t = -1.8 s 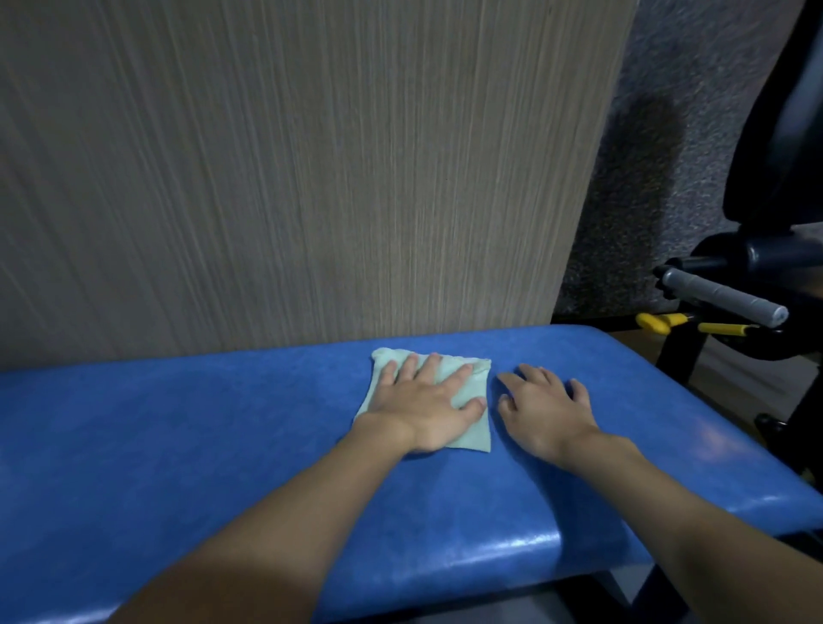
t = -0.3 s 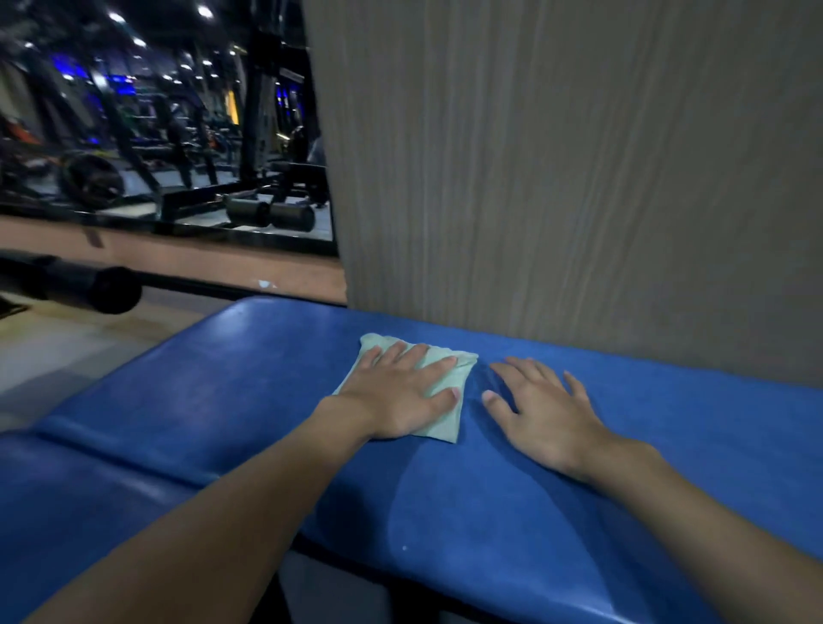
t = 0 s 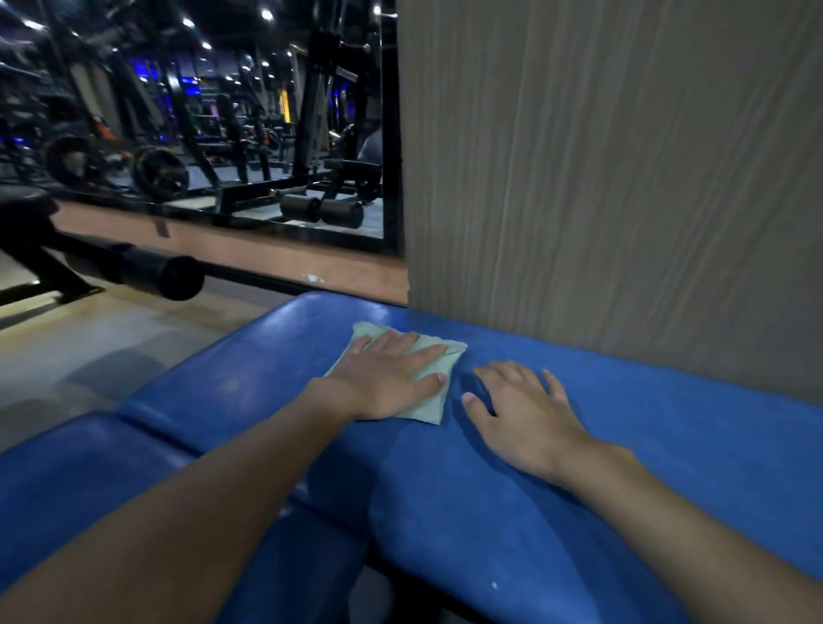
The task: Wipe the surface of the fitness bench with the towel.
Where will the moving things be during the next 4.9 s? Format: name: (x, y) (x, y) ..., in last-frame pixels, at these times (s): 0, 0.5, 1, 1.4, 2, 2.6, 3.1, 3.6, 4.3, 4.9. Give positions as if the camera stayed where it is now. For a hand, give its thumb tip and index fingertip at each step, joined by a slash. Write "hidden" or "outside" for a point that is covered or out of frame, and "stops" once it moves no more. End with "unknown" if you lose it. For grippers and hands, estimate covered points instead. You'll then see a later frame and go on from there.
light green towel: (396, 373) (282, 340) (250, 371) (308, 400) (435, 448) (569, 496) (606, 509) outside outside hidden
left hand: (438, 373)/(441, 340) (322, 334)/(322, 311) (302, 365)/(301, 335) (361, 398)/(364, 359) (491, 453)/(491, 401) (596, 469)/(577, 424) (499, 455)/(501, 417) (705, 565)/(680, 489) outside outside
right hand: (465, 389)/(470, 369) (405, 392)/(411, 365) (464, 406)/(465, 378) (500, 425)/(495, 395) (678, 494)/(653, 439) (699, 482)/(697, 491) (550, 493)/(531, 434) outside/(787, 512) outside unknown

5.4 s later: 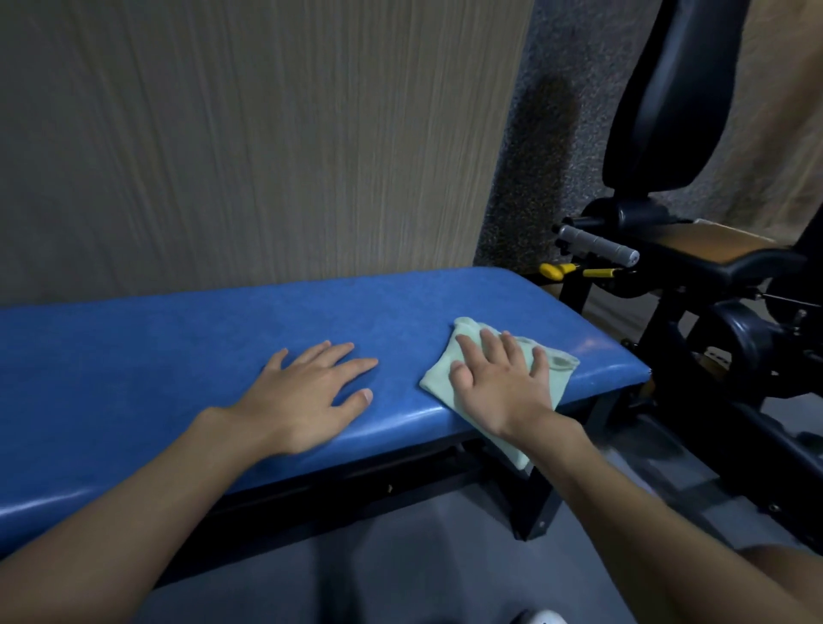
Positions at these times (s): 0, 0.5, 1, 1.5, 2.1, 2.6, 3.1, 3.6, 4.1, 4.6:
light green towel: (502, 383) (381, 396) (244, 418) (171, 428) outside outside outside outside outside outside
left hand: (369, 387)/(375, 352) (222, 411)/(238, 370) (125, 410)/(157, 379) (231, 410)/(236, 365) outside outside outside outside outside outside
right hand: (459, 359)/(461, 331) (330, 380)/(341, 344) (206, 370)/(204, 367) (279, 352)/(281, 353) outside outside outside outside outside outside

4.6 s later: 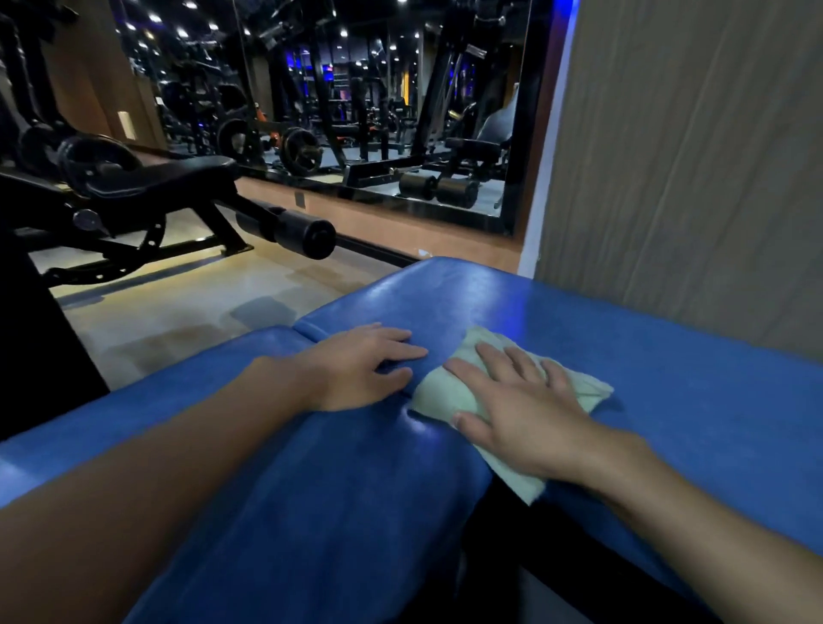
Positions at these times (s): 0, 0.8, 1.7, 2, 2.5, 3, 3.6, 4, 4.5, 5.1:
light green towel: (508, 403) (673, 506) outside outside outside hidden hidden hidden hidden hidden
left hand: (413, 369)/(420, 364) (530, 457)/(538, 388) outside/(766, 505) outside outside outside unknown
right hand: (451, 410)/(446, 354) (616, 592)/(602, 467) outside outside outside outside unknown

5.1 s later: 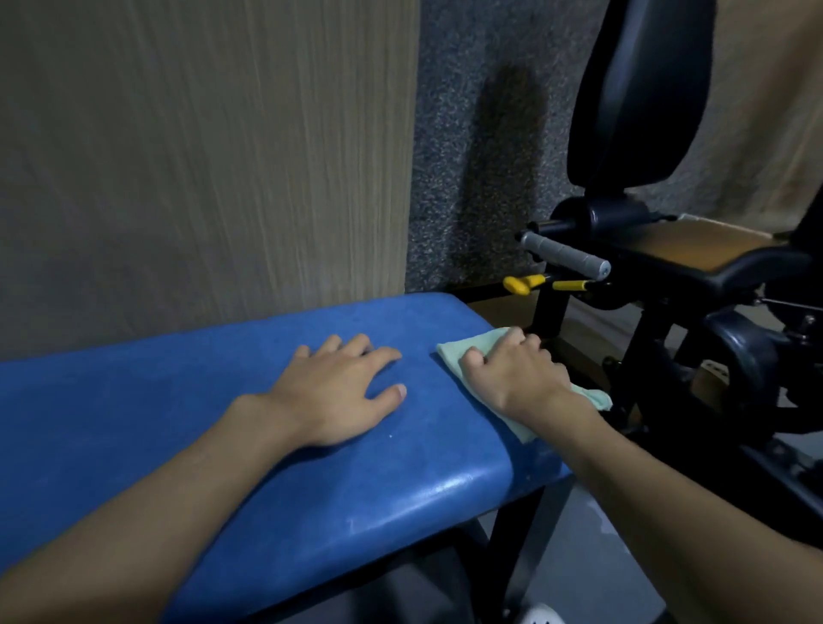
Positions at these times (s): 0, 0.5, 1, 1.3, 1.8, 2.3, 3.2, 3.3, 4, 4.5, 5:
light green towel: (518, 381) (476, 344) (436, 314) (423, 320) (389, 316) (377, 315) (301, 333) (286, 334) (225, 340) (203, 349) (108, 365)
left hand: (406, 385)/(402, 350) (372, 327)/(369, 312) (360, 321)/(361, 309) (326, 327)/(325, 312) (288, 340)/(288, 319) (259, 342)/(264, 321) (347, 329)/(338, 310) (336, 329)/(327, 309) (275, 328)/(281, 310) (248, 343)/(246, 320) (156, 353)/(168, 328)
right hand: (476, 347)/(512, 336) (446, 313)/(476, 310) (405, 293)/(418, 295) (384, 310)/(391, 300) (353, 314)/(357, 297) (348, 317)/(345, 300) (360, 307)/(353, 297) (361, 310)/(356, 301) (340, 319)/(334, 312) (285, 329)/(278, 314) (192, 347)/(195, 328)

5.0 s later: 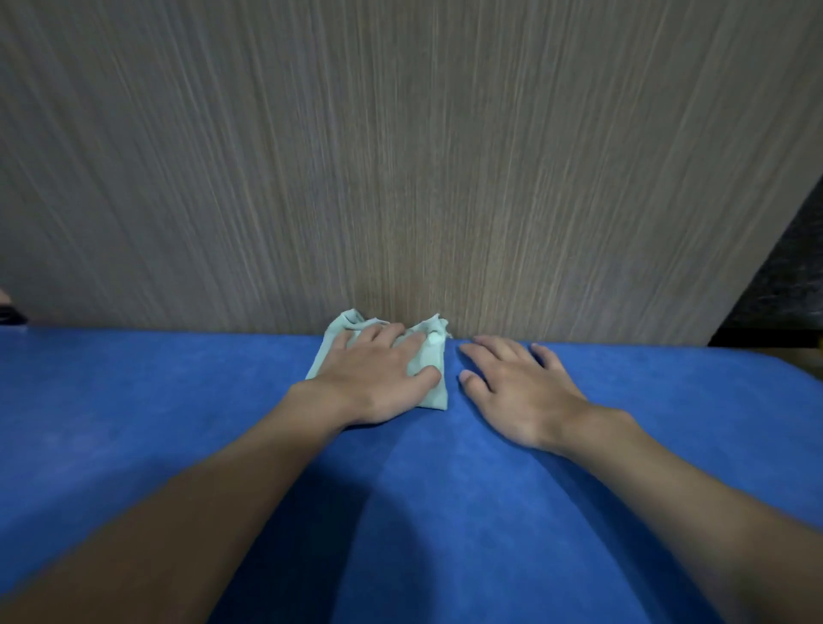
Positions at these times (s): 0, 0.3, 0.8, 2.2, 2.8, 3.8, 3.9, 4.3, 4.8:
light green towel: (381, 363) (325, 358) (316, 359) (60, 348) outside outside outside outside outside
left hand: (432, 366)/(427, 333) (369, 359)/(373, 332) (356, 366)/(363, 335) (81, 344)/(134, 323) outside/(19, 314) outside outside outside outside
right hand: (465, 366)/(459, 341) (470, 371)/(463, 340) (386, 350)/(392, 325) (117, 353)/(147, 349) outside outside outside outside outside

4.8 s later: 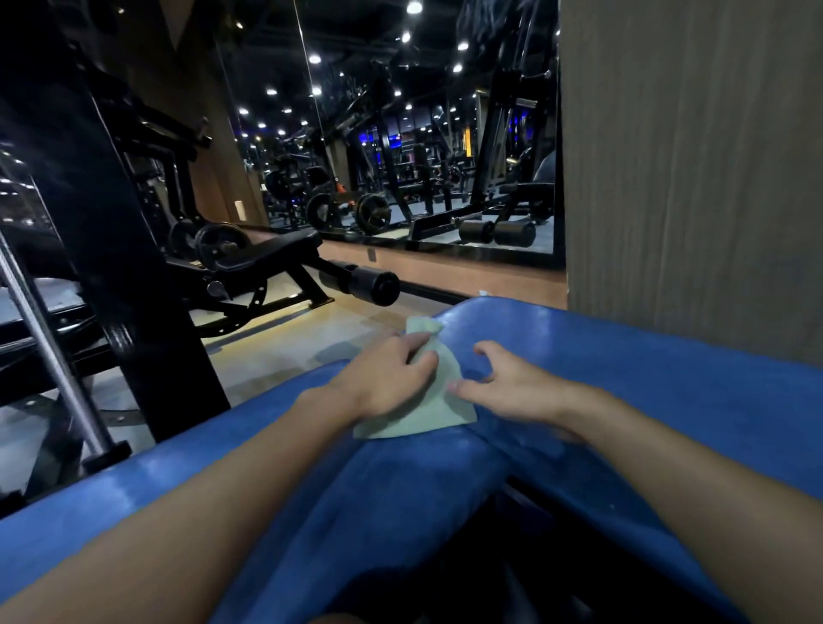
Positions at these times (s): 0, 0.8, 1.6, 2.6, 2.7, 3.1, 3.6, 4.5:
light green towel: (414, 390) (397, 440) (339, 382) (404, 433) (378, 416) (334, 383) (407, 473) (346, 413)
left hand: (429, 350)/(429, 349) (333, 433)/(325, 427) (321, 477)/(288, 447) (313, 510)/(298, 457) (315, 509)/(300, 454) (310, 509)/(299, 457) (295, 513)/(281, 473) (287, 512)/(278, 467)
right hand: (443, 380)/(472, 340) (373, 419)/(373, 392) (322, 378)/(322, 364) (364, 444)/(354, 409) (344, 423)/(340, 395) (306, 388)/(304, 369) (370, 503)/(362, 439) (314, 427)/(309, 397)

